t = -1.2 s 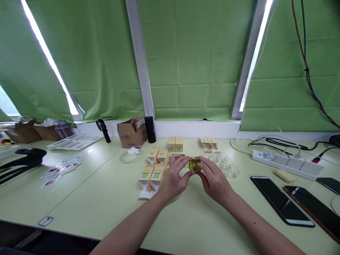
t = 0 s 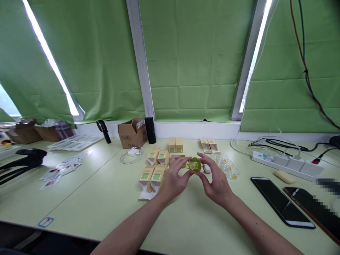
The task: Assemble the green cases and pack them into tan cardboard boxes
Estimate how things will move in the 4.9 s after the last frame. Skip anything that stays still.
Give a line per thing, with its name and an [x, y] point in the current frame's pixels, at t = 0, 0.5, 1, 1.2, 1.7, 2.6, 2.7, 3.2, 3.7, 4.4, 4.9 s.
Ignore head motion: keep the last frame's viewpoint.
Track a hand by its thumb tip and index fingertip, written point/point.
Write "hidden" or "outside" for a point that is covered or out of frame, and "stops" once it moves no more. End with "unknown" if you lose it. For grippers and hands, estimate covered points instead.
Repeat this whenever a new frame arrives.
green plastic case: [195, 165] [193, 164] [193, 169] [194, 167] [197, 165] [188, 159] [188, 159] [188, 160] [186, 157] [186, 159] [189, 162]
small white roll: hidden [199, 170] [199, 170] [199, 170] [199, 170] [199, 170] [199, 170] [198, 168] [201, 162] [203, 161] [202, 163]
left hand: [194, 170]/[192, 159] [189, 164]/[188, 162] [190, 163]/[188, 173] [188, 163]/[190, 171] [191, 170]/[190, 161] [190, 165]/[186, 153] [191, 165]/[186, 154] [191, 168]/[186, 155] [186, 162]/[184, 152] [185, 160]/[184, 154] [187, 161]/[189, 157]
right hand: [200, 172]/[199, 159] [200, 173]/[197, 162] [199, 172]/[195, 164] [198, 171]/[196, 162] [201, 167]/[198, 159] [205, 168]/[200, 163] [204, 170]/[199, 165] [203, 171]/[200, 170] [204, 162]/[200, 161] [206, 163]/[203, 157] [202, 165]/[201, 157]

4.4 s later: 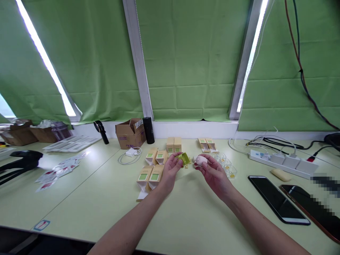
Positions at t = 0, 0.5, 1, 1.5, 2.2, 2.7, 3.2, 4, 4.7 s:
green plastic case: [184, 159] [186, 162] [188, 163] [190, 165] [191, 165] [192, 165] [189, 162] [189, 166] [188, 165]
small white roll: [201, 160] [199, 162] [196, 164] [196, 165] [196, 166] [197, 165] [193, 164] [193, 169] [192, 169]
left hand: [183, 160]/[182, 154] [184, 161]/[187, 156] [188, 164]/[187, 159] [191, 167]/[188, 160] [196, 170]/[189, 164] [195, 173]/[192, 158] [192, 167]/[190, 155] [194, 169]/[195, 160] [193, 168]/[193, 161]
right hand: [203, 162]/[201, 157] [200, 164]/[199, 157] [195, 165]/[195, 161] [195, 165]/[193, 163] [195, 164]/[193, 162] [196, 163]/[196, 163] [193, 171]/[195, 161] [196, 172]/[190, 164] [196, 173]/[188, 165]

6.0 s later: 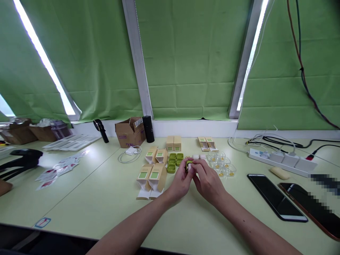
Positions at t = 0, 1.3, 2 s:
left hand: [194, 168]/[194, 161] [187, 161]/[193, 157] [185, 161]/[187, 161]
right hand: [195, 170]/[190, 168] [195, 168]/[196, 160] [199, 159]/[197, 157]

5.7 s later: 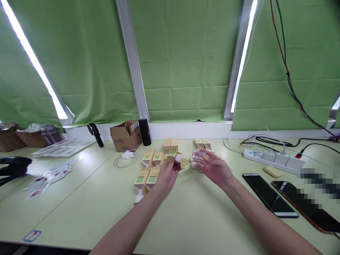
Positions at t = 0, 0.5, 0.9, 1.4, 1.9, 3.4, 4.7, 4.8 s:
green plastic case: [177, 160] [176, 160] [177, 161] [178, 158] [184, 162] [190, 165] [193, 163] [193, 163]
small white roll: [179, 158] [179, 157] [179, 158] [181, 159] [186, 164] hidden hidden hidden
clear plastic cover: [199, 159] [196, 163] [192, 174] [188, 171] [189, 170] [191, 168] [196, 163] [196, 163]
left hand: [173, 155]/[177, 159] [173, 155]/[177, 159] [173, 157]/[176, 159] [176, 157]/[179, 162] [183, 160]/[184, 164] [187, 165]/[184, 160] [185, 166]/[184, 158] [184, 165]/[183, 159]
right hand: [204, 158]/[202, 152] [197, 164]/[199, 156] [191, 179]/[192, 163] [191, 170]/[194, 165] [193, 168]/[194, 165] [196, 167]/[196, 161] [201, 161]/[196, 157] [201, 161]/[197, 157]

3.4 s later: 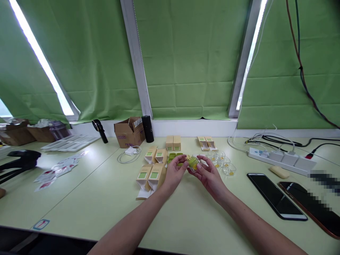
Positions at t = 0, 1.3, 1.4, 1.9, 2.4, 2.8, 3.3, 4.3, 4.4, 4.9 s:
green plastic case: [192, 162] [195, 160] [196, 160] [196, 159] [192, 163] [193, 163] [194, 169] [196, 178] stops
clear plastic cover: [194, 166] [198, 161] [199, 161] [200, 159] [196, 165] [196, 165] [197, 169] [196, 183] stops
tan cardboard box: [202, 142] [202, 142] [202, 142] [202, 142] [202, 142] [202, 142] [202, 142] [202, 142] [200, 140] [195, 134]
left hand: [189, 162]/[187, 157] [187, 163]/[186, 155] [186, 162]/[186, 156] [187, 161]/[186, 156] [194, 167]/[190, 156] [194, 170]/[190, 157] [189, 173]/[194, 162] [197, 187]/[198, 176] [198, 187]/[198, 177] [198, 180]/[194, 173]
right hand: [199, 164]/[198, 158] [204, 159]/[199, 154] [205, 158]/[200, 154] [205, 158]/[201, 154] [199, 164]/[200, 153] [202, 163]/[201, 154] [219, 152]/[212, 149] [201, 153]/[203, 149] [201, 152]/[202, 148] [203, 149]/[197, 145]

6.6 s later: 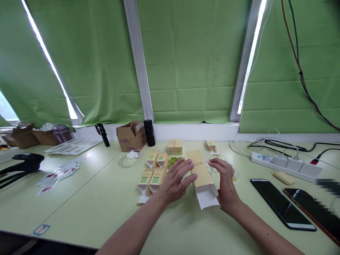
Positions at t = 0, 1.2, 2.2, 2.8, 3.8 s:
tan cardboard box: [201, 177] [197, 165] [200, 165] [197, 166] [199, 167]
left hand: [187, 178]/[196, 177] [190, 169]/[182, 152] [193, 174]/[191, 159] [193, 172]/[192, 163] [193, 173]/[194, 166]
right hand: [209, 179]/[210, 164] [206, 176]/[206, 163] [209, 171]/[204, 163] [209, 173]/[202, 163] [205, 175]/[202, 165]

